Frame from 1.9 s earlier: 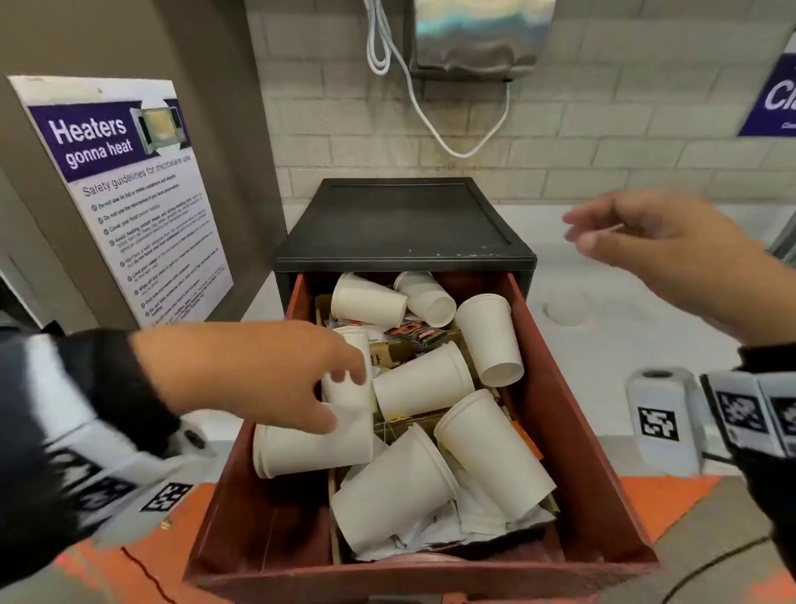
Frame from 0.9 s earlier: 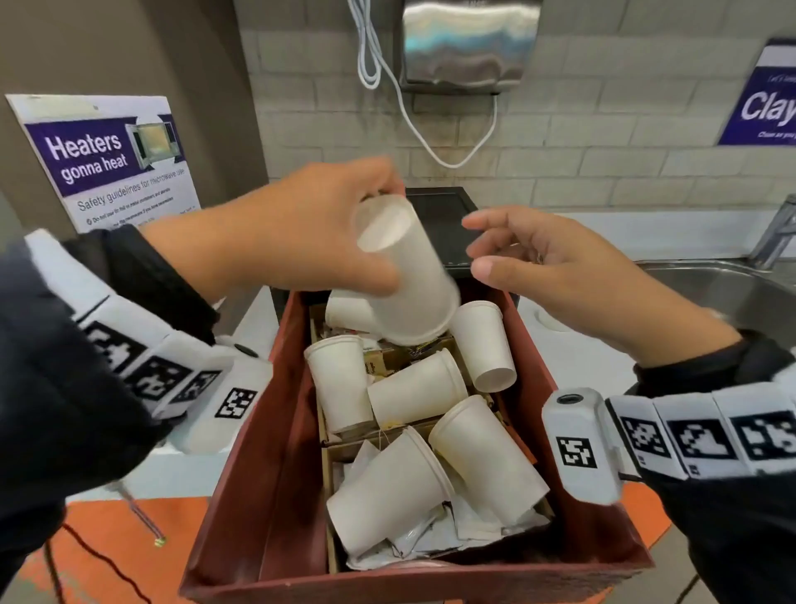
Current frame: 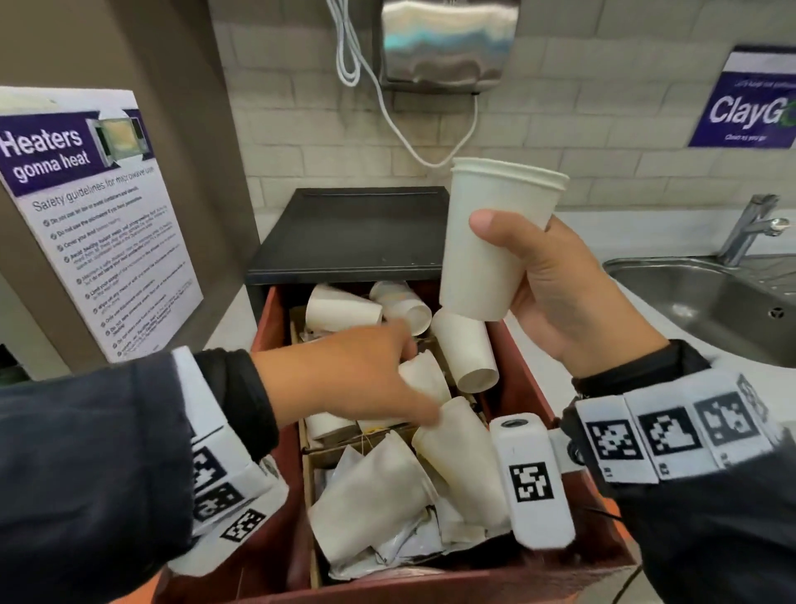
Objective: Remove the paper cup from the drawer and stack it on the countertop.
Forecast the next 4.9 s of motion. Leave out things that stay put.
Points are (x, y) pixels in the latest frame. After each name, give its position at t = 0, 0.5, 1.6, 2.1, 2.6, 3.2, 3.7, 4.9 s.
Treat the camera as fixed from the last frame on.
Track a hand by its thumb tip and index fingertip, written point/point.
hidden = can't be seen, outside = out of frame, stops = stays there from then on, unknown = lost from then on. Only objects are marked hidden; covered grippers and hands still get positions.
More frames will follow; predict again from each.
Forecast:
white paper cup: (495, 239) (499, 240) (552, 263) (655, 305) (631, 335) stops
white paper cup: (371, 497) (388, 489) (552, 235) (661, 287) (636, 324) stops
white paper cup: (461, 463) (461, 463) (461, 463) (444, 423) (499, 385) (487, 254) (466, 206) (537, 233)
white paper cup: (423, 379) (423, 379) (423, 379) (423, 379) (423, 379) (423, 379) (423, 379) (400, 173)
left hand: (446, 416)/(421, 357) (415, 513)/(399, 454) (513, 329)/(488, 274) (485, 486)/(521, 483) (472, 409)/(524, 330) (463, 292)/(425, 249) (470, 250)/(419, 236) (450, 186)/(409, 147)
right hand: (472, 223)/(467, 200) (478, 225)/(472, 197) (532, 244)/(514, 209) (618, 284)/(658, 269) (607, 341)/(652, 332) (617, 343)/(623, 347) (465, 188)/(434, 208) (507, 231)/(512, 192)

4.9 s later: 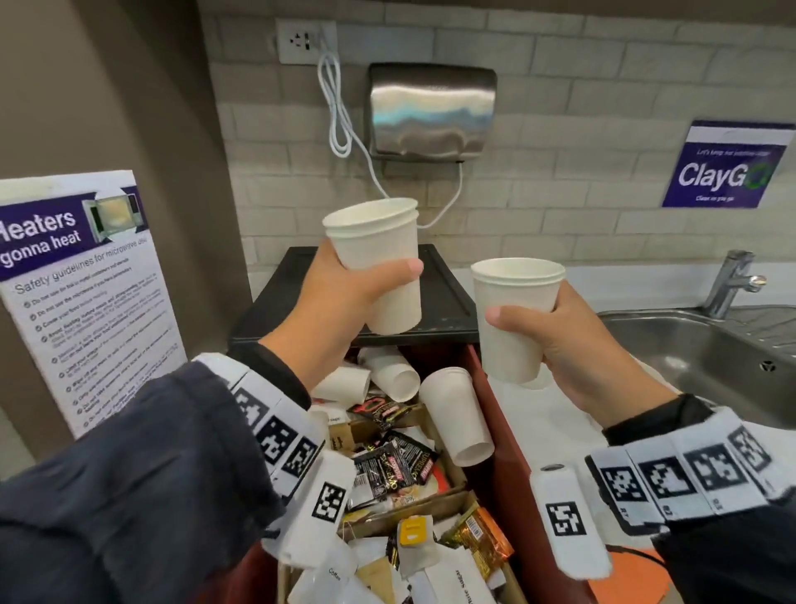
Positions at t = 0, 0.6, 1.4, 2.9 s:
white paper cup: (515, 319) (549, 320) (535, 397) hidden
white paper cup: (378, 265) (550, 295) (536, 383) hidden
white paper cup: (456, 416) (456, 416) (455, 415) (466, 273)
white paper cup: (325, 490) (325, 490) (325, 490) (327, 460)
left hand: (429, 273)/(390, 229) (529, 337)/(446, 294) (476, 412)/(430, 399) (353, 440)/(272, 399)
right hand: (486, 314)/(492, 269) (515, 325)/(530, 270) (520, 417)/(544, 389) (432, 296)/(434, 254)

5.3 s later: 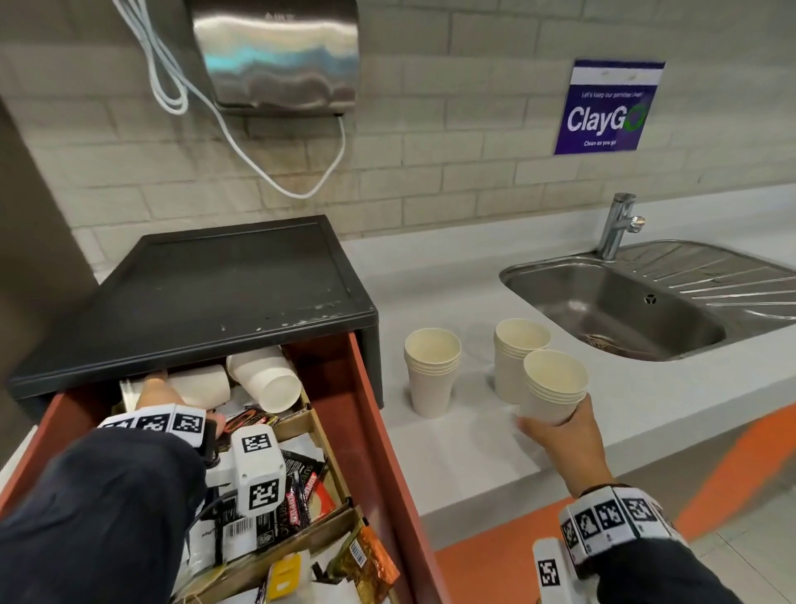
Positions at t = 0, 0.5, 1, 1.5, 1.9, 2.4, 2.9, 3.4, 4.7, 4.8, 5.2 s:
white paper cup: (550, 396) (541, 394) (524, 390) (529, 396) (529, 396) (490, 386) (490, 382) (528, 395) hidden hidden (526, 397)
white paper cup: (553, 381) (544, 380) (526, 374) (531, 381) (533, 382) (486, 370) (486, 368) (531, 381) hidden hidden (527, 387)
white paper cup: hidden (185, 388) (184, 388) (169, 393) (201, 413) (263, 363) (267, 362) (286, 362) (421, 305) (420, 308) (401, 298)
right hand: (517, 419)/(555, 390) (519, 431)/(519, 386) (501, 422)/(506, 378) (507, 436)/(521, 391) (537, 429)/(555, 417) (481, 439)/(534, 403) (478, 419)/(522, 372) (497, 435)/(545, 385) (385, 322)/(393, 264) (388, 321)/(394, 266) (368, 314)/(372, 249)

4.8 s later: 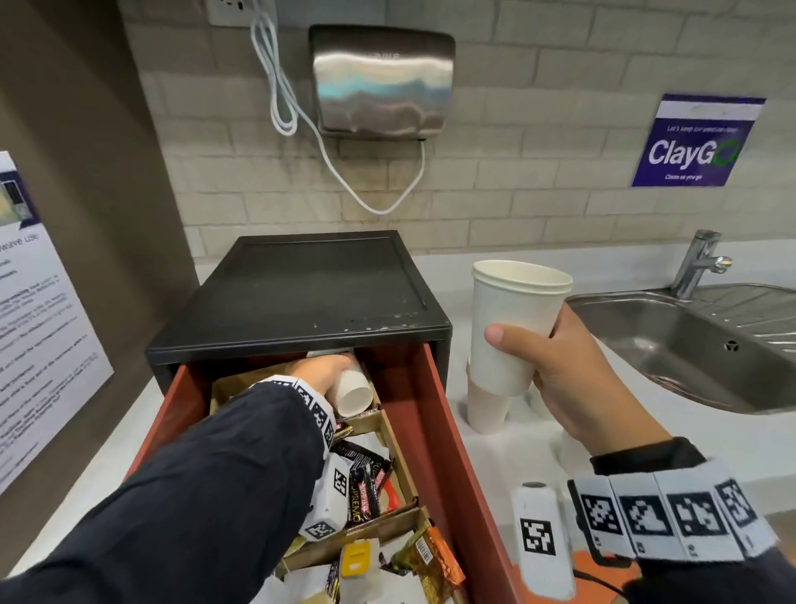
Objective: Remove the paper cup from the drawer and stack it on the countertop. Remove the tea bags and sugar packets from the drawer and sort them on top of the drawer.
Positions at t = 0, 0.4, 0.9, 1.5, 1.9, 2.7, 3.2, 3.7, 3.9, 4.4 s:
white paper cup: (514, 328) (501, 317) (530, 309) (482, 328) (539, 426) (524, 420) stops
white paper cup: (347, 386) (332, 374) (321, 413) (470, 356) (535, 448) (516, 429) stops
bunch of white and orange packets: hidden hidden hidden (244, 433) (244, 433) (244, 433) (244, 433) (272, 405) (275, 399) (267, 384)
left hand: (355, 369)/(342, 369) (366, 373)/(351, 383) (339, 440)/(316, 412) (467, 401)/(449, 309) (372, 389)/(377, 353) (276, 393)/(262, 384) (267, 384)/(256, 386) (289, 384)/(276, 393) (301, 379)/(293, 395) (301, 369)/(308, 386)
right hand: (488, 336)/(487, 286) (476, 327)/(473, 270) (505, 302)/(503, 262) (449, 385)/(437, 307) (505, 451)/(533, 402) (512, 515)/(536, 471) (430, 341)/(421, 342) (292, 392)/(321, 386) (297, 387)/(316, 394) (267, 423)/(278, 407)

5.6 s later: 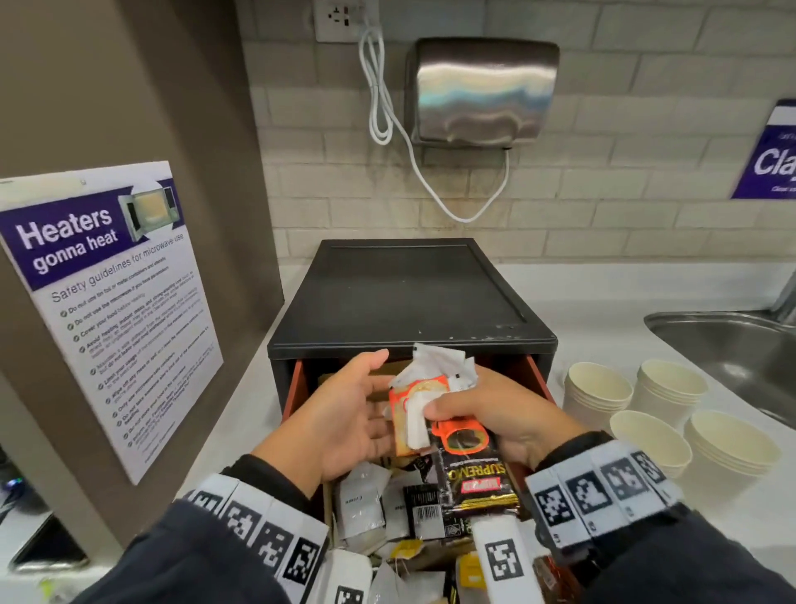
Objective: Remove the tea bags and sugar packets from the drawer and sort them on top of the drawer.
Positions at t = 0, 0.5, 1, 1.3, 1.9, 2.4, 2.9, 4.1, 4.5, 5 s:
bunch of white and orange packets: (429, 392) (512, 360) (516, 363) (518, 357) (527, 359) (525, 361) (519, 363) (415, 381) (387, 370) (387, 363)
black Kopiko coffee sachet: (470, 463) (504, 423) (497, 429) (498, 421) (505, 414) (501, 418) (496, 424) (439, 493) (414, 472) (434, 475)
brown cardboard tray: (379, 392) (398, 404) (395, 403) (419, 404) (407, 397) (395, 404) (389, 405) (359, 374) stops
left hand: (390, 357)/(415, 384) (379, 404)/(369, 399) (394, 503)/(407, 434) (430, 504)/(446, 438) (381, 463)/(390, 428) (389, 458)/(385, 451) (368, 447)/(377, 443) (441, 385)/(423, 365) (418, 376)/(391, 339) (416, 377)/(392, 339)
right hand: (418, 421)/(403, 384) (484, 367)/(490, 348) (482, 368)/(489, 348) (487, 363)/(496, 343) (500, 360)/(512, 338) (497, 361)/(510, 339) (489, 363)/(506, 342) (383, 440)/(384, 383) (400, 443)/(374, 399) (399, 442)/(375, 407)

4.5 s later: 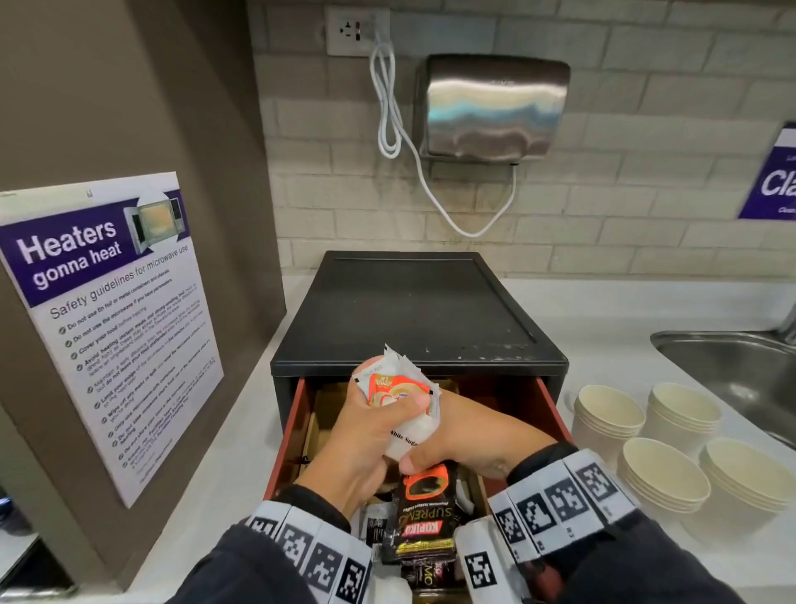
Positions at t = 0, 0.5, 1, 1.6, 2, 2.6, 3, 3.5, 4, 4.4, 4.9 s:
bunch of white and orange packets: (398, 399) (400, 393) (384, 385) (356, 386) (316, 374) (309, 375) (309, 375) (306, 376) (307, 376) (311, 375) (341, 381)
black Kopiko coffee sachet: (425, 508) (447, 511) (444, 495) (445, 473) (425, 437) (404, 401) (404, 401) (404, 401) (404, 401) (404, 401) hidden
small white sugar packet: hidden hidden (398, 338) (410, 419) (380, 442) (371, 439) (383, 432) (397, 424) (378, 411) (377, 438) (375, 440)
left hand: (426, 399)/(398, 358) (424, 400)/(399, 359) (405, 382)/(386, 353) (374, 366)/(363, 354) (330, 349)/(311, 343) (318, 351)/(291, 348) (318, 351)/(295, 343) (314, 349)/(282, 351) (317, 350)/(287, 350) (318, 353)/(288, 351) (353, 358)/(333, 346)
right hand: (408, 471)/(381, 424) (406, 468)/(381, 431) (399, 454)/(365, 397) (407, 444)/(388, 389) (444, 423)/(437, 411) (368, 450)/(367, 414) (334, 438)/(342, 444) (408, 412)/(411, 405) (392, 411)/(391, 408) (389, 424)/(395, 403) (367, 385)/(358, 369)

